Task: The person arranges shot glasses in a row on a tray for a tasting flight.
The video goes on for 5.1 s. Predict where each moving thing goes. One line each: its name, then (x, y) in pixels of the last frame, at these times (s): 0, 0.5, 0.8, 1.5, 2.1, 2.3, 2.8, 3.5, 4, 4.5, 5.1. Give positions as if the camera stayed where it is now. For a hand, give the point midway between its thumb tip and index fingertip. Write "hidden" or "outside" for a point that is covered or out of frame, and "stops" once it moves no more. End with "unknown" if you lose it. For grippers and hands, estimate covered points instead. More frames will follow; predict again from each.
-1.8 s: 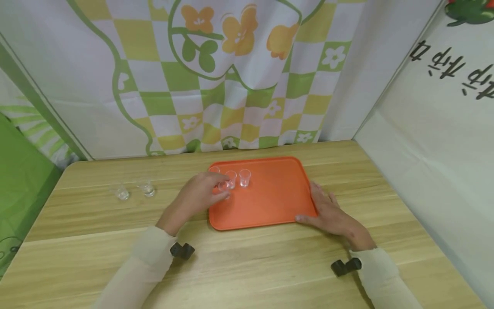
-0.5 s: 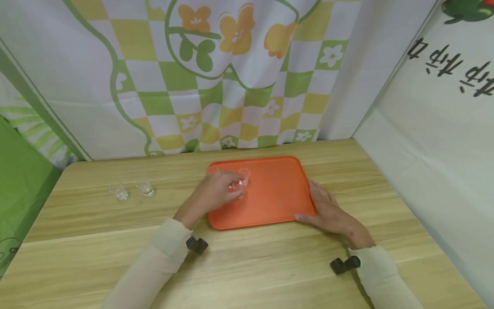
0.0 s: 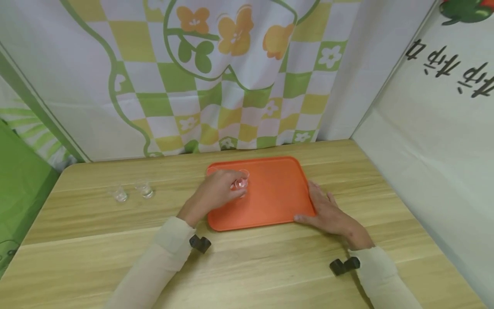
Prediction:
clear shot glass: (241, 188) (241, 187) (244, 187) (250, 184) (257, 180) stops
left hand: (250, 184) (252, 182) (253, 182) (260, 180) (267, 178) (267, 177) (268, 176) (267, 177) (266, 177) (266, 177) (262, 175)

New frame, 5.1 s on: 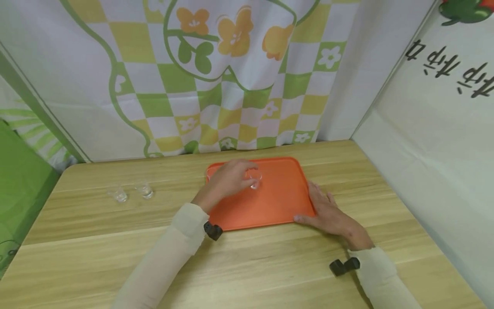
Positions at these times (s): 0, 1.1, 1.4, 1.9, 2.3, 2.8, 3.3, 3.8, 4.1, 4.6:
left hand: (261, 175) (221, 177) (205, 178) (180, 181) (172, 183) (169, 184) stops

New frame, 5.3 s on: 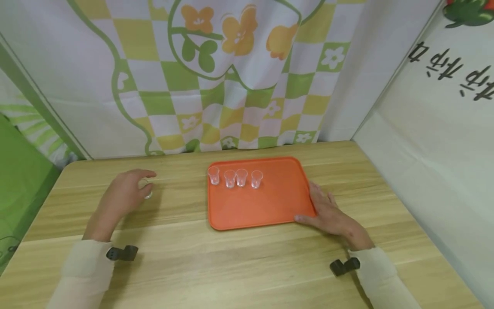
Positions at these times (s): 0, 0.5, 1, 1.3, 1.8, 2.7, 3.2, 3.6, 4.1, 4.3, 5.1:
clear thick-based shot glass: (146, 189) (144, 190) (145, 191) (148, 191) (157, 190) (181, 188) (195, 186) (209, 187) (225, 187) (232, 188) (258, 191)
left hand: (160, 180) (157, 183) (156, 184) (157, 183) (166, 182) (191, 182) (205, 182) (220, 182) (235, 182) (243, 186) (268, 190)

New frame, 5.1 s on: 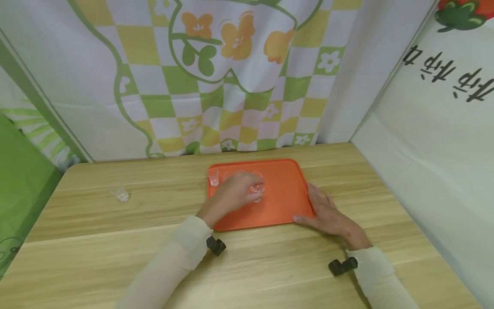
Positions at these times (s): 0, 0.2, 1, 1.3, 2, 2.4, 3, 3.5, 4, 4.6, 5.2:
clear thick-based shot glass: (257, 191) (262, 189) (270, 181) stops
left hand: (267, 190) (272, 186) (280, 177) (280, 177) (280, 179) (280, 178) (279, 178) (270, 176) (247, 177) (212, 177) (189, 177)

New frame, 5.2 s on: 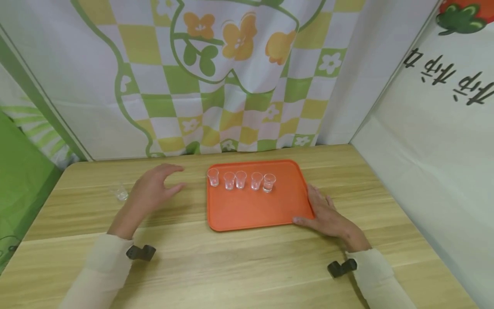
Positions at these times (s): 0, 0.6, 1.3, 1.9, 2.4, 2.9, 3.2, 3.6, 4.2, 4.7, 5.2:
clear shot glass: (120, 192) (120, 192) (120, 192) (120, 192) (119, 192) (119, 193) (120, 193) (128, 192) (142, 189) (162, 189) (181, 186)
left hand: (189, 177) (166, 177) (146, 178) (135, 183) (131, 185) (128, 186) (129, 186) (136, 184) (151, 183) (171, 183) (191, 181)

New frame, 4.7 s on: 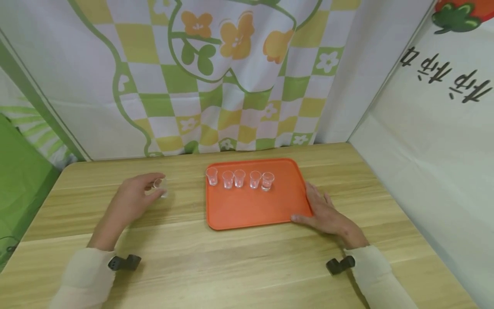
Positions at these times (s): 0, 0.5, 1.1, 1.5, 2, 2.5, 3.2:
clear shot glass: (161, 188) (180, 185) (211, 186) (229, 187) (241, 188) (244, 189) (245, 190)
left hand: (169, 182) (190, 180) (220, 185) (240, 183) (251, 184) (253, 185) (254, 187)

